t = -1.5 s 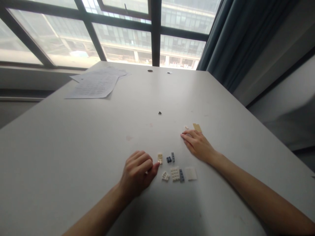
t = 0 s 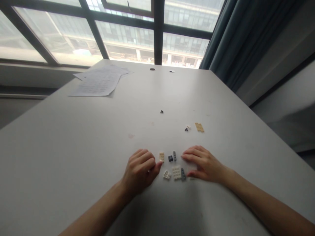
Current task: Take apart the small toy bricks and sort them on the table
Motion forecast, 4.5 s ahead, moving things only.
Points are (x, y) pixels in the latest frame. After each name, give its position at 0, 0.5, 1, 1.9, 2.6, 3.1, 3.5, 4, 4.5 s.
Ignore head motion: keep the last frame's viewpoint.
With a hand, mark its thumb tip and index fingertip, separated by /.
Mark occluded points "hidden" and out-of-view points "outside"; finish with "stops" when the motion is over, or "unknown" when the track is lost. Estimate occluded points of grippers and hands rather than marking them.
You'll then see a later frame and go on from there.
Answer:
small tan brick: (161, 157) (161, 157) (161, 157) (161, 157) (162, 158) (198, 167) (211, 144) (202, 137) (202, 139)
left hand: (160, 162)/(152, 172) (160, 162)/(153, 173) (161, 163)/(153, 173) (153, 155)/(157, 150) (160, 159)/(162, 155) (198, 172)/(202, 167) (168, 162)/(171, 158) (150, 163)/(152, 159) (170, 157)/(172, 151)
right hand: (187, 176)/(182, 159) (189, 162)/(184, 155) (193, 143)/(189, 142) (188, 177)/(184, 161) (193, 177)/(190, 161) (199, 169)/(199, 165) (214, 145)/(208, 141) (203, 139)/(199, 135) (206, 140)/(204, 137)

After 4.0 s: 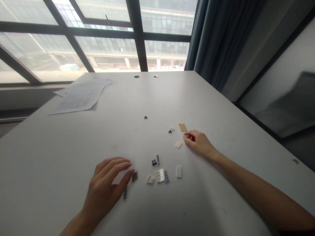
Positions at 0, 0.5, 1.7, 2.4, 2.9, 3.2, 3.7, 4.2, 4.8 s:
dark square brick: (154, 163) (154, 163) (191, 148) (185, 150) stops
narrow gray strip brick: (158, 160) (158, 160) (158, 160) (158, 159) (169, 161) hidden hidden hidden (193, 149)
left hand: (130, 172)/(132, 167) (152, 163)/(154, 156) (164, 173)/(166, 170) (157, 163)/(157, 155) (168, 166)/(169, 157) (178, 171)/(179, 163) (142, 173)/(144, 168) (137, 174)/(138, 171) (174, 149)/(181, 139)
right hand: (187, 139)/(183, 136) (189, 140)/(187, 137) (191, 151)/(189, 147) (185, 152)/(182, 149) (177, 162)/(177, 154) (178, 163)/(181, 160) (194, 147)/(192, 147) (192, 146)/(190, 146) (196, 143)/(195, 144)

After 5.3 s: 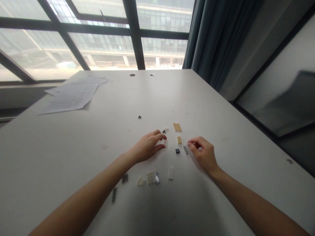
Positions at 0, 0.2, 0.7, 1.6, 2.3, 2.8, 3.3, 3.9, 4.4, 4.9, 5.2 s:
small black brick: (139, 117) (139, 117) (139, 117) (139, 117) (139, 117) (139, 117) (139, 117) (144, 134) (150, 158) (176, 166) (179, 159)
smooth white tile: (166, 142) (153, 147) (163, 169) (174, 140) (182, 134) (186, 130) stops
smooth white tile: (171, 173) (171, 173) (171, 173) (175, 169) (188, 130) stops
left hand: (164, 145)/(166, 141) (152, 150)/(153, 144) (163, 173)/(163, 167) (174, 145)/(174, 139) (184, 133)/(182, 130) (182, 132)/(180, 121) (93, 177)/(92, 169) (92, 176)/(96, 171) (120, 205)/(122, 186) (121, 202)/(122, 184) (120, 202)/(122, 183)
right hand: (190, 143)/(189, 145) (190, 143)/(189, 144) (178, 164)/(177, 158) (173, 174)/(174, 168) (189, 133)/(188, 129) (191, 128)/(190, 122) (178, 123)/(177, 118) (142, 122)/(141, 124) (154, 159)/(148, 159) (177, 166)/(175, 165) (181, 161)/(178, 158)

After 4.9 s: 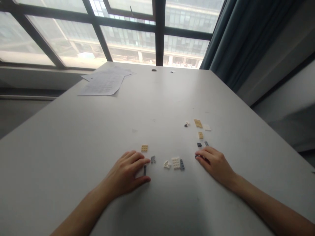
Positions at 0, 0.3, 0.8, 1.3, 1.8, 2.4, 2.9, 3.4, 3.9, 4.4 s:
small black brick: (186, 125) (186, 125) (185, 125) (181, 133) (175, 144) (180, 155) (190, 165) (196, 162) (201, 160) (200, 154)
small black brick: (197, 156) (200, 151) stops
left hand: (149, 177)/(150, 163) (147, 177)/(149, 162) (147, 175)/(149, 161) (147, 173)/(149, 162) (163, 157)/(165, 148) (177, 155)/(179, 154) (187, 165)/(187, 166) (190, 167)/(190, 169) (173, 159)/(173, 157) (164, 162)/(166, 161)
right hand: (198, 156)/(196, 156) (201, 153)/(198, 150) (190, 126)/(186, 125) (187, 130)/(185, 130) (176, 143)/(171, 144) (181, 156)/(178, 163) (193, 168)/(188, 164) (194, 173)/(191, 169) (202, 161)/(202, 160) (203, 157)/(200, 156)

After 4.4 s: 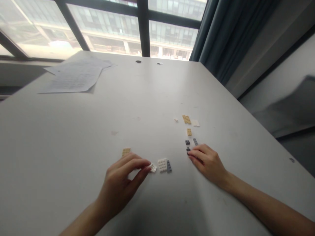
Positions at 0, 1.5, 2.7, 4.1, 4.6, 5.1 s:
left hand: (147, 168)/(149, 168) (136, 163)/(137, 162) (139, 160)/(139, 160) (139, 161)/(141, 160) (147, 172)/(150, 160) (139, 172)/(142, 161)
right hand: (192, 156)/(189, 155) (194, 151)/(189, 151) (192, 155)/(188, 155) (192, 156)/(188, 156) (189, 158)/(186, 156) (172, 178)/(170, 162)

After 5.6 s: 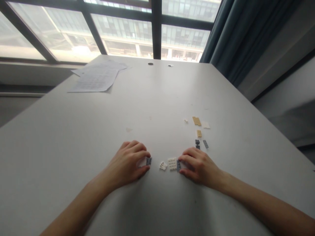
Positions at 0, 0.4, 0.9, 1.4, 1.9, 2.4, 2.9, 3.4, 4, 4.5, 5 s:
gray notched brick: (149, 161) (149, 161) (150, 162) (159, 153) (178, 133) (182, 130) stops
blue-gray wedge plate: (179, 165) (178, 165) (178, 165) (186, 161) (197, 142) (189, 131) stops
left hand: (148, 165)/(150, 159) (149, 164)/(151, 159) (150, 163)/(153, 161) (159, 156)/(161, 154) (179, 134)/(180, 133) (183, 131)/(184, 131) (183, 131)/(185, 130) (180, 132)/(181, 123) (130, 150)/(131, 141) (139, 151)/(140, 142) (141, 150)/(142, 147)
right hand: (181, 170)/(179, 162) (180, 169)/(179, 161) (179, 169)/(177, 161) (186, 165)/(186, 158) (198, 146)/(197, 140) (190, 134)/(189, 130) (191, 134)/(190, 129) (192, 136)/(190, 131) (184, 150)/(181, 144) (177, 161)/(173, 155) (177, 162)/(173, 157)

